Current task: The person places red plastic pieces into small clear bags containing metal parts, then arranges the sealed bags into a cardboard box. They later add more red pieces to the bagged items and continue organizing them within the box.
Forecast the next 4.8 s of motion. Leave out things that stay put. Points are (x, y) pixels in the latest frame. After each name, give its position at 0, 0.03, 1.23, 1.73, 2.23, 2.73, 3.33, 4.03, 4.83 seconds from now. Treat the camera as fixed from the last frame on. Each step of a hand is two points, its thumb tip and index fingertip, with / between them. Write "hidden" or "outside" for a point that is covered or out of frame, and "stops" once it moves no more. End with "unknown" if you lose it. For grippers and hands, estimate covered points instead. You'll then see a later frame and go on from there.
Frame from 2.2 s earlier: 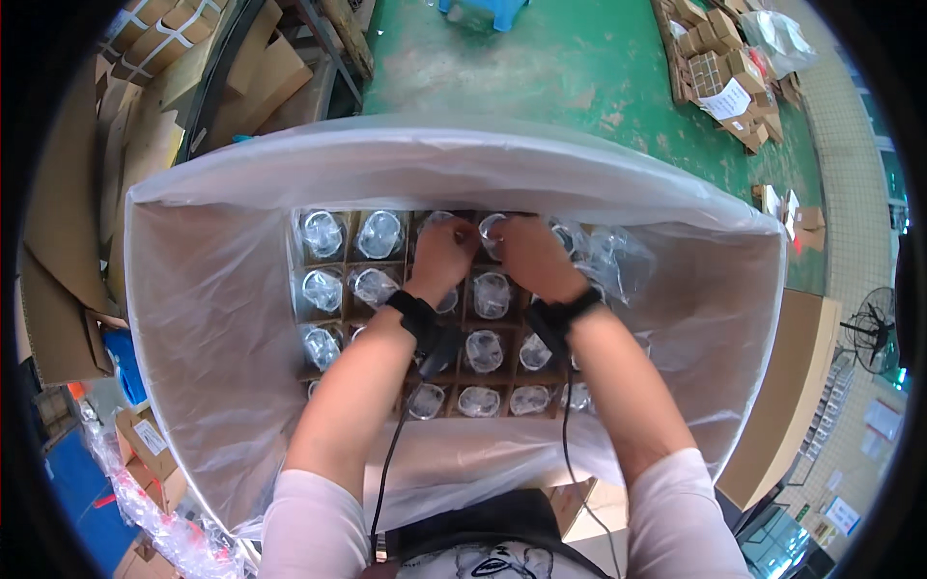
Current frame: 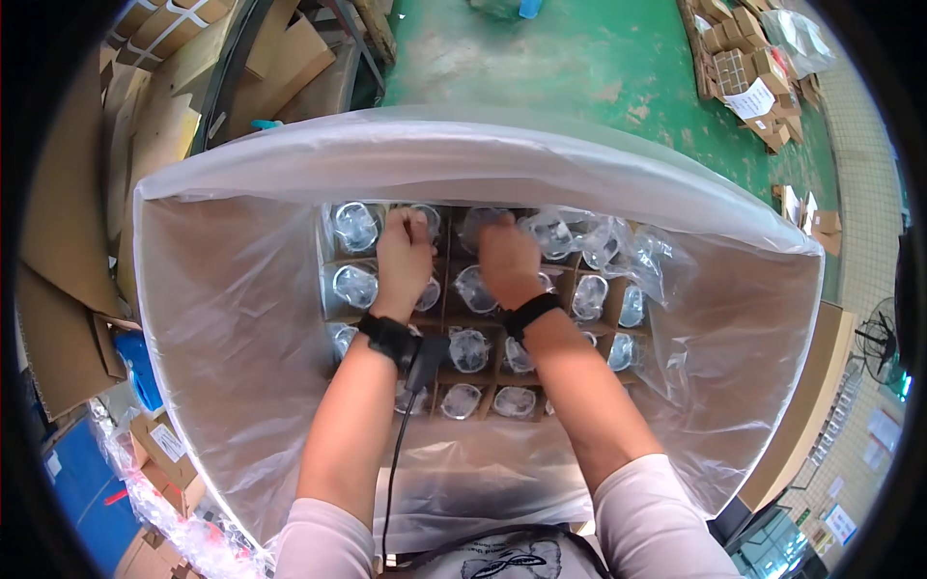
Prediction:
left hand: (430, 227)/(424, 226) (423, 222)/(417, 222) (450, 253)/(452, 242) (407, 243)/(405, 234) (346, 223)/(352, 231) (385, 235)/(373, 231) (338, 237)/(338, 237) (344, 272)/(343, 269) (347, 296)/(339, 293)
right hand: (482, 245)/(485, 242) (485, 242)/(491, 239) (517, 256)/(509, 244) (518, 282)/(541, 258) (428, 234)/(428, 211) (481, 227)/(485, 218) (369, 265)/(364, 254) (361, 235)/(364, 232) (344, 208)/(347, 200)

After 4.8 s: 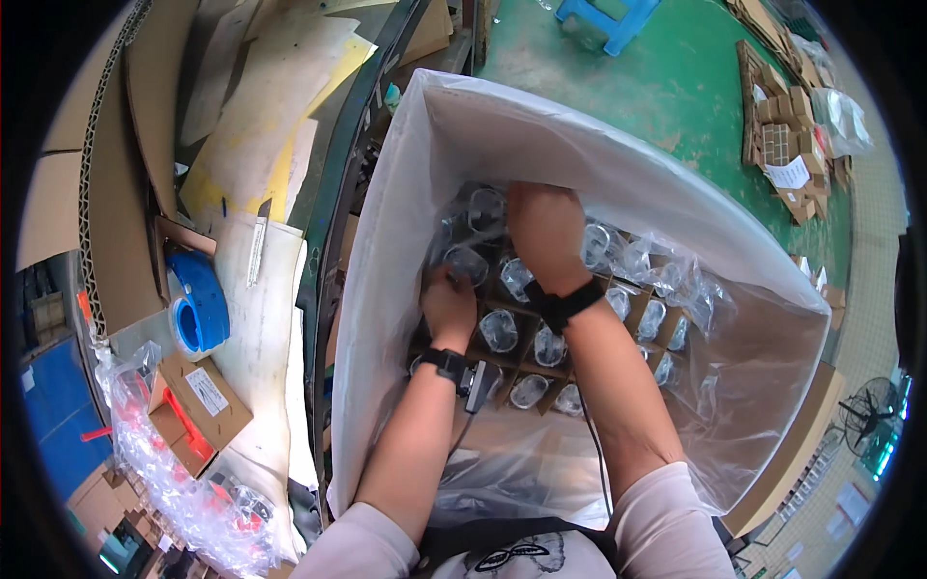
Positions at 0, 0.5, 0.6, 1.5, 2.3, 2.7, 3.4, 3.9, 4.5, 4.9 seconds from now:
left hand: (461, 272)/(449, 267) (454, 286)/(449, 291) (458, 280)/(448, 284) (449, 271)/(455, 275) (521, 313)/(523, 307) (526, 304)/(523, 290) (493, 303)/(486, 300) (504, 302)/(489, 295) (573, 347)/(573, 326) (559, 337)/(551, 313)
right hand: (513, 191)/(515, 186) (486, 280)/(486, 278) (481, 295)/(481, 289) (469, 263)/(501, 243) (529, 288)/(529, 285) (552, 302)/(559, 300) (561, 301)/(557, 290) (539, 292)/(538, 290) (578, 301)/(575, 296) (578, 316)/(584, 305)

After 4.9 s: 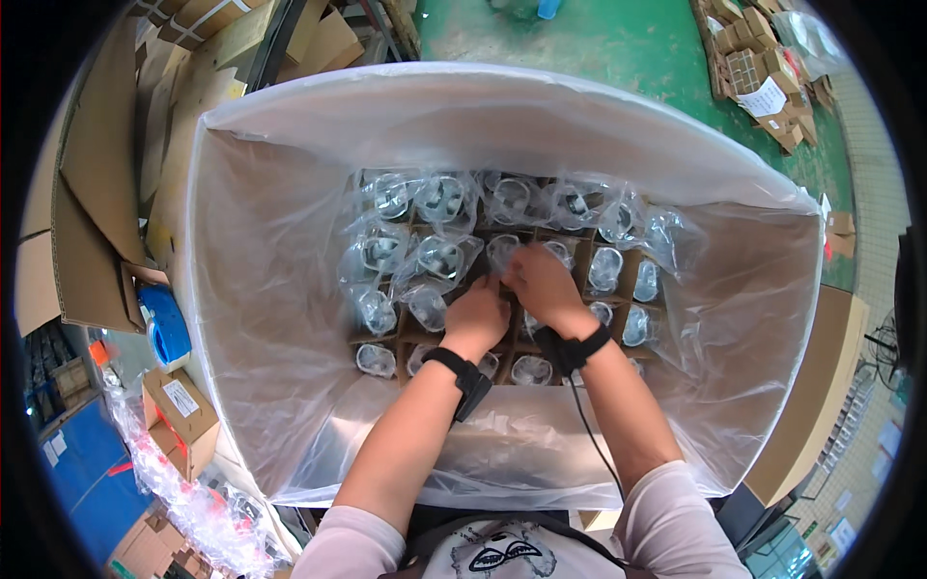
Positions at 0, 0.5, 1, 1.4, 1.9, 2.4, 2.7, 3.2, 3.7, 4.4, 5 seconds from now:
left hand: (501, 304)/(490, 281) (492, 295)/(481, 286) (480, 271)/(468, 271) (490, 305)/(490, 299) (554, 306)/(545, 271) (528, 287)/(516, 265) (557, 318)/(560, 293) (601, 328)/(598, 293) (597, 291)/(594, 281) (603, 290)/(598, 286) (610, 297)/(615, 282)
right hand: (512, 276)/(516, 264) (524, 255)/(542, 230) (527, 251)/(524, 236) (579, 225)/(580, 221) (572, 291)/(579, 293) (580, 258)/(579, 252) (590, 250)/(595, 240) (606, 273)/(604, 271) (626, 284)/(624, 281) (633, 289)/(638, 278) (632, 282)/(636, 289)

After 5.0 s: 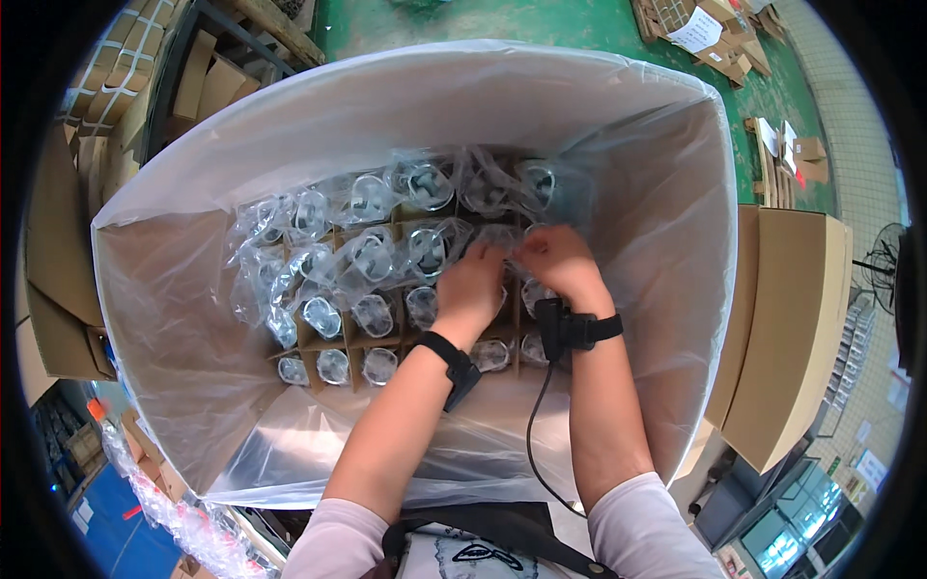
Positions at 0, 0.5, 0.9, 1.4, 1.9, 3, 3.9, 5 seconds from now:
left hand: (496, 273)/(498, 256) (478, 293)/(495, 250) (481, 290)/(475, 273) (542, 324)/(539, 282) (544, 305)/(538, 269) (521, 336)/(512, 326) (339, 332)/(332, 314) (320, 330)/(320, 329)
right hand: (514, 252)/(527, 258) (510, 269)/(505, 259) (537, 234)/(534, 230) (549, 247)/(546, 243) (561, 253)/(568, 254) (550, 273)/(593, 235) (347, 327)/(352, 319) (344, 334)/(348, 326)

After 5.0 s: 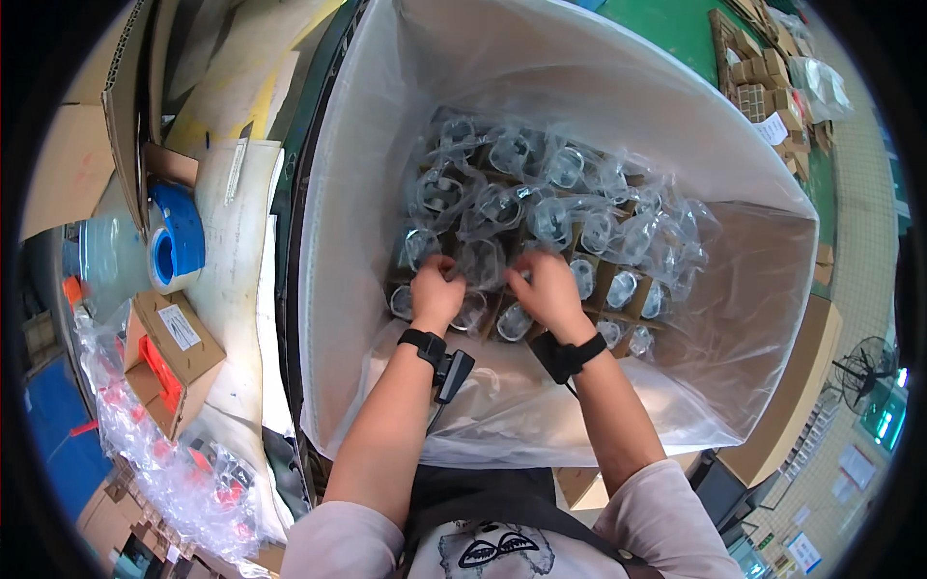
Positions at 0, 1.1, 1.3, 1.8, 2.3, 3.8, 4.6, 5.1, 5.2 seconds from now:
left hand: (458, 267)/(451, 267) (415, 278)/(409, 275) (415, 267)/(407, 275) (397, 274)/(411, 275) (429, 270)/(424, 270) (541, 315)/(533, 312) (531, 314)/(518, 336) (569, 330)/(559, 295) (592, 304)/(573, 292)
right hand: (507, 277)/(513, 270) (425, 277)/(426, 252) (431, 265)/(434, 254) (425, 259)/(429, 252) (440, 250)/(437, 240) (547, 290)/(552, 272) (602, 284)/(595, 278) (592, 294)/(595, 296) (603, 297)/(606, 303)

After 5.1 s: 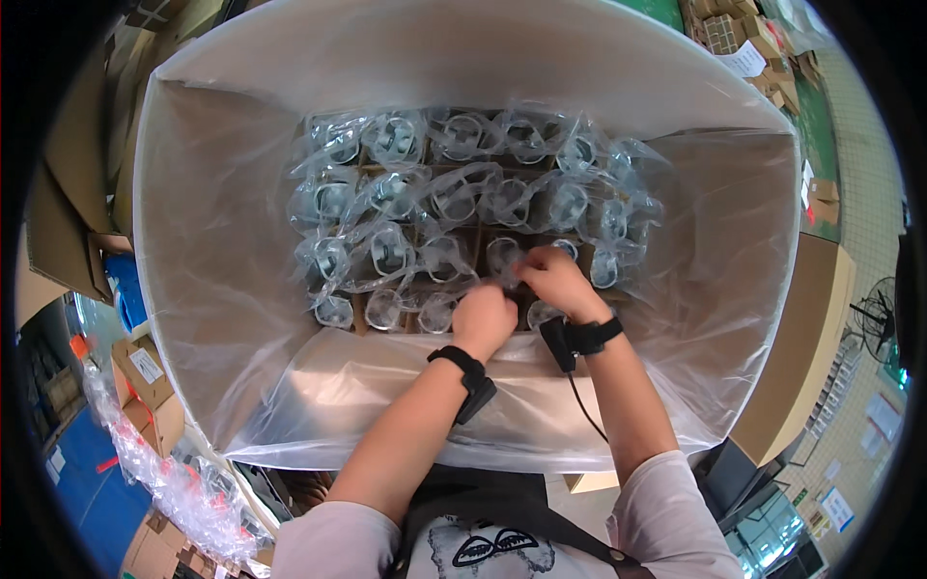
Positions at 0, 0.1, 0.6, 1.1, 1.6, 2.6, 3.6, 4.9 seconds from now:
left hand: (505, 313)/(492, 276) (519, 282)/(501, 272) (477, 283)/(474, 288) (503, 287)/(507, 306) (544, 319)/(540, 325) (559, 298)/(551, 299) (588, 323)/(590, 287) (596, 313)/(579, 298)
right hand: (519, 271)/(527, 272) (533, 273)/(540, 278) (545, 271)/(543, 248) (524, 251)/(527, 240) (579, 272)/(577, 269) (588, 275)/(591, 255) (604, 282)/(607, 282) (628, 277)/(628, 270)

